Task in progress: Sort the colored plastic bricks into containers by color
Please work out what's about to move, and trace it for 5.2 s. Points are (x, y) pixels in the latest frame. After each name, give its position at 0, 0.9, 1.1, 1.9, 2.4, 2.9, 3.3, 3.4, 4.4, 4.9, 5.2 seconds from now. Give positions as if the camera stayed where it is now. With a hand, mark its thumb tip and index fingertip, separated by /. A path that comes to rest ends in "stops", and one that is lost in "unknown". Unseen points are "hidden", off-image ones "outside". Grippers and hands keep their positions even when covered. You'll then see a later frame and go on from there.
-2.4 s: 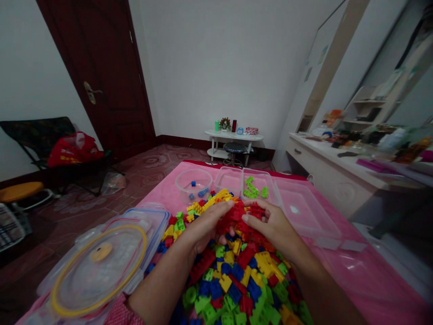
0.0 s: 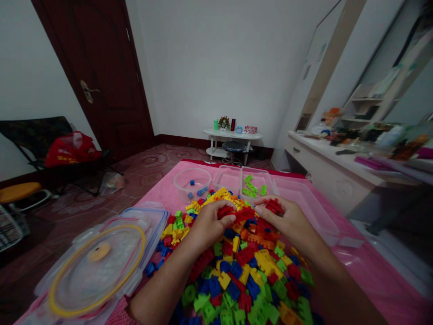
bunch of red bricks: (247, 213) (247, 215) (242, 216) (251, 218) (240, 186) (221, 179) (228, 179) stops
bunch of yellow bricks: hidden hidden hidden hidden hidden hidden (225, 203) (225, 203) (241, 220) (242, 210) (311, 197)
left hand: (236, 218)/(237, 213) (238, 216)/(237, 215) (232, 212)/(232, 213) (241, 205)/(240, 191) (213, 189)/(217, 186) (210, 209)/(217, 195) (210, 210)/(215, 204) (211, 210)/(216, 206) (224, 202)/(224, 197) (240, 218)/(234, 220) (241, 221)/(240, 222)
right hand: (256, 208)/(255, 203) (245, 220)/(244, 210) (250, 232)/(250, 224) (238, 214)/(240, 215) (232, 175)/(234, 180) (220, 188)/(214, 186) (234, 196)/(233, 196) (237, 199)/(237, 198) (246, 230)/(242, 225) (245, 213)/(238, 210) (307, 199)/(302, 194)

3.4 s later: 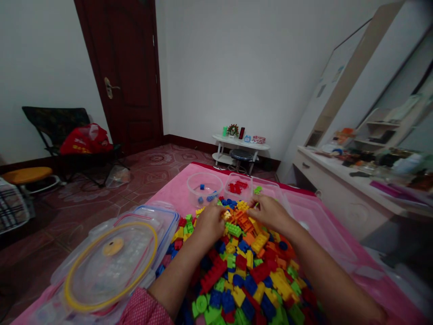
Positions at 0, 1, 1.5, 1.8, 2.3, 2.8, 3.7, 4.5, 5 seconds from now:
bunch of yellow bricks: (238, 213) (257, 233) (262, 223) (336, 219) (371, 217) (339, 219) (323, 223) stops
bunch of long yellow bricks: hidden hidden (267, 259) (267, 259) (267, 259) (267, 259) (267, 259) (266, 259) (266, 236)
left hand: (224, 218)/(228, 214) (242, 212)/(240, 207) (259, 231)/(251, 232) (258, 234)/(256, 235) (258, 235)/(255, 236) (257, 234)/(255, 236) (260, 239)/(258, 239) (267, 272)/(270, 249) (248, 225)/(256, 214)
right hand: (251, 210)/(250, 209) (262, 244)/(258, 239) (268, 227)/(258, 223) (332, 220)/(325, 214) (370, 216)/(367, 211) (336, 218)/(329, 214) (323, 263)/(329, 265) (295, 256)/(293, 251) (275, 244)/(280, 248)

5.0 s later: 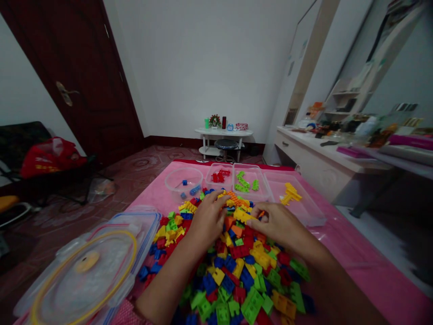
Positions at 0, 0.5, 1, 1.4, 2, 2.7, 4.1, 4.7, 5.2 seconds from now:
bunch of long yellow bricks: (243, 216) (243, 200) (242, 198) (240, 199) (238, 200) (282, 187) (289, 200) stops
bunch of orange bricks: hidden hidden hidden hidden hidden (235, 197) (225, 201) stops
left hand: (224, 210)/(232, 198) (224, 211)/(227, 215) (227, 215)/(231, 215) (226, 212)/(233, 200) (228, 205)/(227, 203) (231, 205)/(230, 201) (218, 210)/(217, 200) (221, 214)/(216, 202) (216, 197)/(213, 211)
right hand: (250, 221)/(255, 224) (251, 208)/(253, 209) (247, 205)/(251, 207) (245, 207)/(248, 207) (247, 204)/(248, 206) (283, 189)/(287, 190) (243, 201)/(247, 199) (240, 198)/(238, 199) (238, 203)/(236, 204)

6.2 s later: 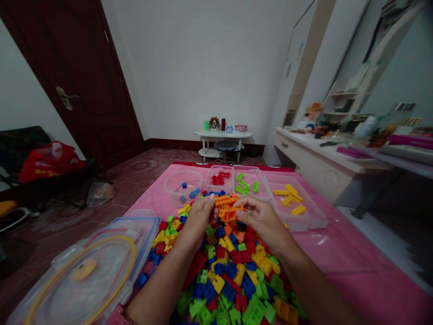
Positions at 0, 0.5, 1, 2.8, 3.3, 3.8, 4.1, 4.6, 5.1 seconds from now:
bunch of orange bricks: (227, 208) (226, 210) (230, 211) (331, 255) stops
small orange bricks: hidden hidden hidden hidden (225, 203) (225, 215) (225, 203) (243, 217) hidden
left hand: (217, 195)/(217, 210) (209, 191)/(207, 205) (225, 200)/(223, 216) (228, 206)/(229, 215) (222, 215)/(222, 218) (224, 222)/(222, 221) (223, 205)/(225, 208) (241, 225)/(239, 214) (237, 235)/(240, 220)
right hand: (235, 212)/(236, 209) (240, 214)/(239, 212) (234, 215)/(235, 210) (309, 217)/(306, 214) (248, 233)/(240, 228) (241, 237)/(234, 233) (244, 232)/(239, 223) (248, 223)/(244, 215) unknown

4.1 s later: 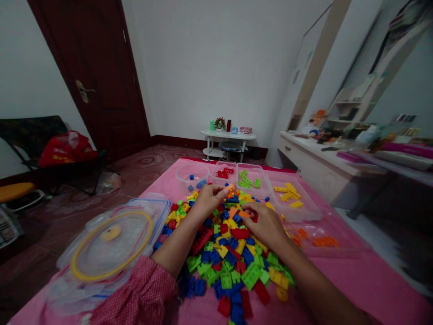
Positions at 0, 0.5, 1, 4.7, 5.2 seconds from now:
small orange bricks: (230, 190) (246, 202) hidden (313, 231) (313, 231)
left hand: (229, 191)/(230, 195) (244, 208)/(243, 200) (240, 217)/(243, 206) (240, 213)/(244, 209) (241, 214)/(242, 210)
right hand: (246, 216)/(242, 209) (250, 204)/(247, 200) unknown

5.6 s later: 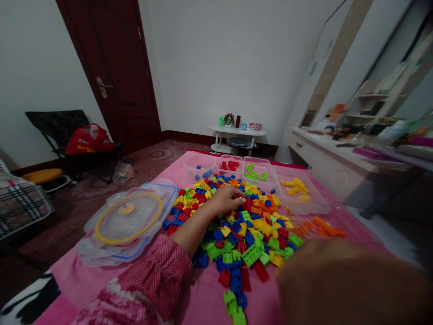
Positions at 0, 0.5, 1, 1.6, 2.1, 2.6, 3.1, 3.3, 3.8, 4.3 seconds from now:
bunch of green bricks: (253, 254) (253, 254) (253, 254) (253, 254) (253, 254) (234, 252) (216, 250) (242, 209) (262, 198) (258, 200)
left hand: (245, 200)/(247, 197) (242, 198)/(244, 195) (242, 192)/(244, 195) (236, 182)/(237, 182) (238, 185)/(239, 183) (239, 185)/(239, 185) (239, 187)/(240, 186) (240, 197)/(244, 193) (245, 195)/(243, 192) (254, 192)/(257, 192)

